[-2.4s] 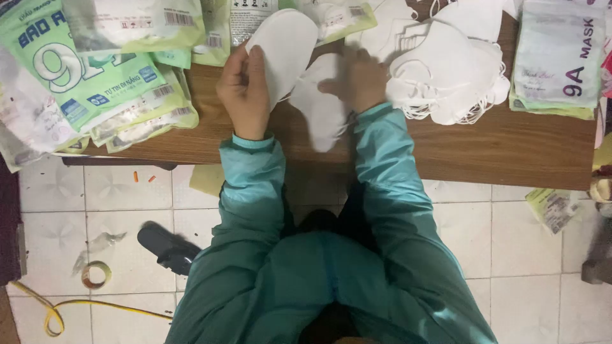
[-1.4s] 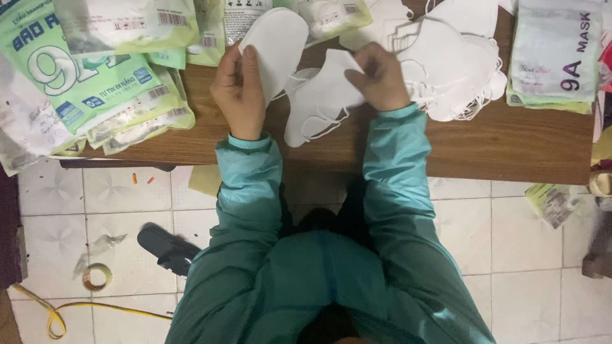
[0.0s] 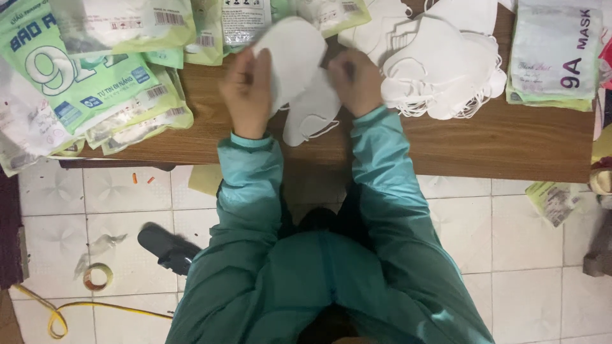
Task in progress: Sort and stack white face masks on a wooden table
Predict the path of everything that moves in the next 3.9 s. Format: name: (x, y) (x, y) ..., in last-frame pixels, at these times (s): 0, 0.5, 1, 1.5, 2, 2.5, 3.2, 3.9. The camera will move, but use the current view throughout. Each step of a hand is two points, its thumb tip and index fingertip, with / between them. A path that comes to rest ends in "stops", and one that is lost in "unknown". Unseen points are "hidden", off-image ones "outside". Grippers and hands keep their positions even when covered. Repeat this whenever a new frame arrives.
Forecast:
stack of white face masks: (290, 57) (277, 52) (282, 55) (314, 83) (317, 80) (312, 76) stops
white folded face mask: (312, 111) (312, 109) (341, 104) (318, 89) hidden hidden hidden hidden
white folded face mask: hidden hidden hidden hidden hidden (425, 58) (434, 54) (330, 82)
left hand: (266, 55)/(270, 65) (248, 51)/(245, 40) (257, 53)/(255, 39) (298, 67)/(299, 57) (306, 70)/(289, 31) (295, 69)/(304, 58) (300, 71)/(309, 59) (306, 66)/(311, 56)
right hand: (334, 64)/(335, 63) (318, 90)/(324, 82) (353, 84)/(356, 75) (329, 69)/(334, 66) (328, 71)/(337, 58) (428, 49)/(446, 32) (431, 51)/(483, 24) (357, 57)/(361, 58)

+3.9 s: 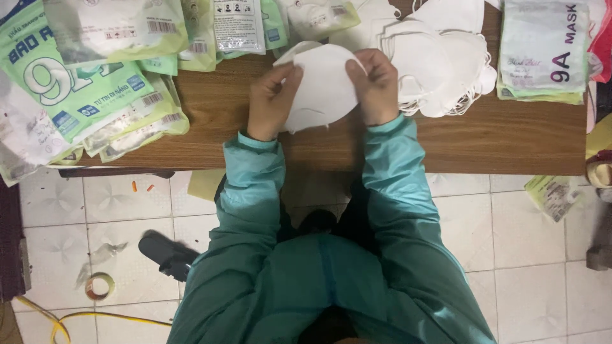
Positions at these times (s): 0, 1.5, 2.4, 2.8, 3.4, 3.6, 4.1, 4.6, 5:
stack of white face masks: (304, 81) (313, 86) (306, 82) (312, 88) (314, 87) (315, 89) stops
white folded face mask: (416, 67) (397, 73) (365, 94) (326, 92) hidden hidden hidden hidden hidden
left hand: (299, 72)/(303, 62) (298, 73)/(304, 70) (291, 71)/(294, 67) (302, 75)/(307, 74) (298, 73)/(304, 70) (301, 75)/(307, 72) (303, 77)/(307, 77) stops
right hand: (348, 61)/(352, 62) (428, 52)/(431, 43) (389, 58)/(399, 57) (351, 63)/(355, 64) (410, 48)/(403, 47) (416, 64)/(436, 45) (413, 66)/(435, 51) (426, 62)/(436, 50) (428, 59)/(436, 38)

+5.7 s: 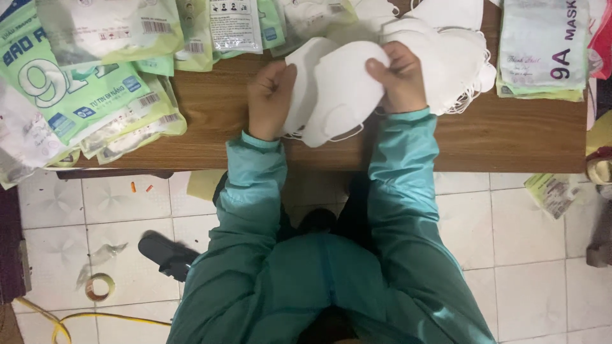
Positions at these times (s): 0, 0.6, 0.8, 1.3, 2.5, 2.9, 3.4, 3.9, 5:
stack of white face masks: (304, 81) (315, 82) (317, 83) (310, 77) (315, 82) (318, 82) (308, 82) (258, 57) (250, 54)
white folded face mask: (344, 91) (325, 86) (324, 85) hidden hidden hidden hidden hidden hidden
white folded face mask: hidden hidden hidden (391, 48) (323, 82) hidden hidden hidden hidden
white folded face mask: hidden hidden hidden hidden hidden hidden hidden (305, 96) (313, 84)
left hand: (292, 69)/(299, 70) (298, 70)/(302, 68) (296, 68)/(294, 66) (275, 62)/(269, 83) (291, 67)/(296, 58) (295, 69)/(301, 70) (289, 71)/(256, 30) (231, 60)/(227, 42) (229, 59)/(230, 44)
right hand: (368, 63)/(376, 53) (346, 59)/(357, 59) (359, 54)/(359, 55) (422, 37)/(425, 33) (354, 50)/(353, 53) (331, 60)/(352, 36) (349, 52)/(343, 49) (304, 101)/(322, 60) (344, 71)/(349, 66)

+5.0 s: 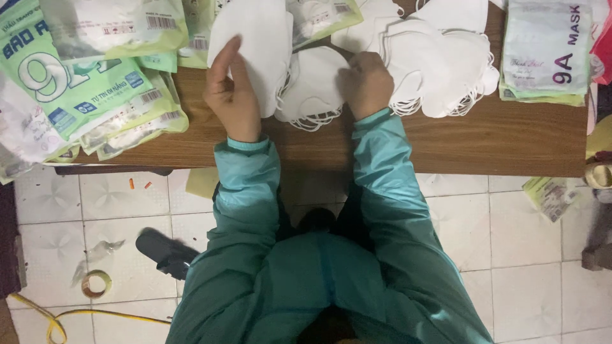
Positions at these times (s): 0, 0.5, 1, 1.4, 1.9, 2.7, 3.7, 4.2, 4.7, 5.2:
stack of white face masks: (254, 53) (261, 55) (292, 70) (303, 79) (284, 73) (283, 72) (306, 87) (282, 67) (278, 64) (275, 64)
white folded face mask: (316, 84) (335, 76) (329, 83) (313, 88) hidden hidden hidden hidden hidden hidden
white folded face mask: hidden hidden hidden hidden (326, 80) (327, 87) (320, 98) hidden hidden hidden
white folded face mask: hidden hidden hidden hidden hidden hidden hidden (325, 90) (321, 89) (355, 55)
left hand: (233, 57)/(235, 42) (245, 59)/(246, 44) (289, 69)/(292, 60) (289, 67)/(299, 76) (266, 58)/(277, 62) (265, 60)/(274, 64) (298, 74)/(299, 92) (262, 59)/(269, 79) (252, 57)/(264, 58) (253, 58)/(263, 64)
right hand: (347, 72)/(352, 66) (364, 59)/(379, 62) (361, 63)/(368, 56) (345, 62)/(348, 63) (331, 81)/(349, 43) (335, 85)/(345, 50) (331, 81)/(336, 78) (337, 66)/(347, 55) (324, 85)/(335, 63) (391, 48)/(392, 47)

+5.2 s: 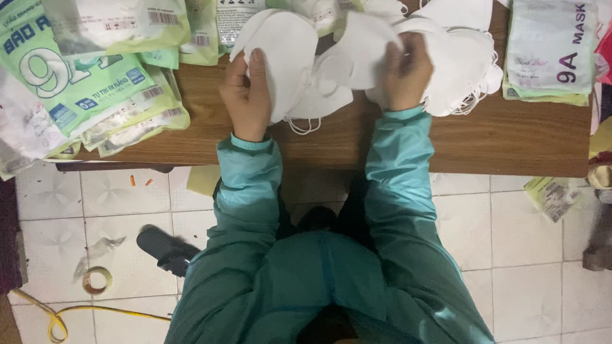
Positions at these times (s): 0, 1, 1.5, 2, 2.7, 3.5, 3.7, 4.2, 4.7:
stack of white face masks: (277, 60) (307, 81) (285, 66) (280, 64) (286, 65) (296, 70) (288, 66) (291, 68) (310, 90)
white folded face mask: (359, 53) (314, 85) hidden hidden hidden hidden hidden hidden hidden
white folded face mask: (320, 97) (322, 96) (322, 96) (338, 69) (389, 58) (301, 73) hidden hidden hidden
white folded face mask: hidden hidden hidden (328, 98) (328, 98) (328, 98) (324, 94) (341, 76) (369, 82)
left hand: (256, 54)/(265, 61) (290, 66)/(293, 80) (258, 56)/(269, 57) (255, 56)/(263, 51) (262, 58)/(271, 60) (276, 61)/(277, 84) (258, 55)/(267, 49) (261, 56)/(269, 48) (305, 74)/(308, 66)
right hand: (395, 45)/(396, 44) (343, 59)/(343, 63) (324, 89)/(332, 59) (366, 58)/(368, 55) (423, 40)/(430, 38) (345, 59)/(348, 57) (332, 76)/(345, 58) (358, 65)/(364, 57) (390, 60)/(388, 44)

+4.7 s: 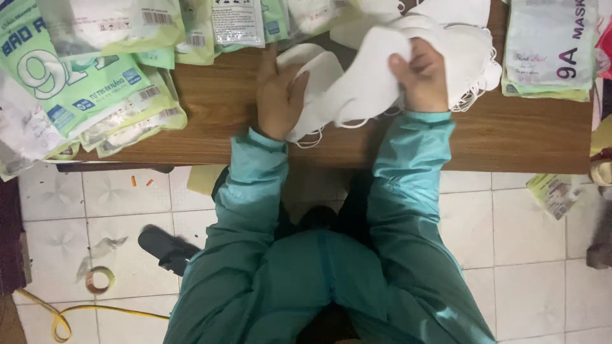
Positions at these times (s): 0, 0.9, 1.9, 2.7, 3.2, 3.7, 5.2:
stack of white face masks: (308, 88) (315, 90) (214, 65) (259, 62) (298, 73) (299, 73) (307, 82)
white folded face mask: (365, 78) (318, 92) hidden hidden hidden hidden hidden
white folded face mask: hidden (284, 60) (299, 86) (370, 64) (386, 64) (385, 64) (319, 92)
left hand: (303, 72)/(306, 63) (303, 73)/(288, 91) (200, 63)/(191, 35) (234, 57)/(228, 35) (284, 64)/(290, 51) (287, 63)/(293, 53) (297, 65)/(308, 56)
right hand: (388, 56)/(386, 40) (332, 73)/(354, 36) (317, 68)/(331, 50) (388, 63)/(402, 43) (410, 64)/(429, 32) (391, 68)/(421, 40) (337, 67)/(343, 67)

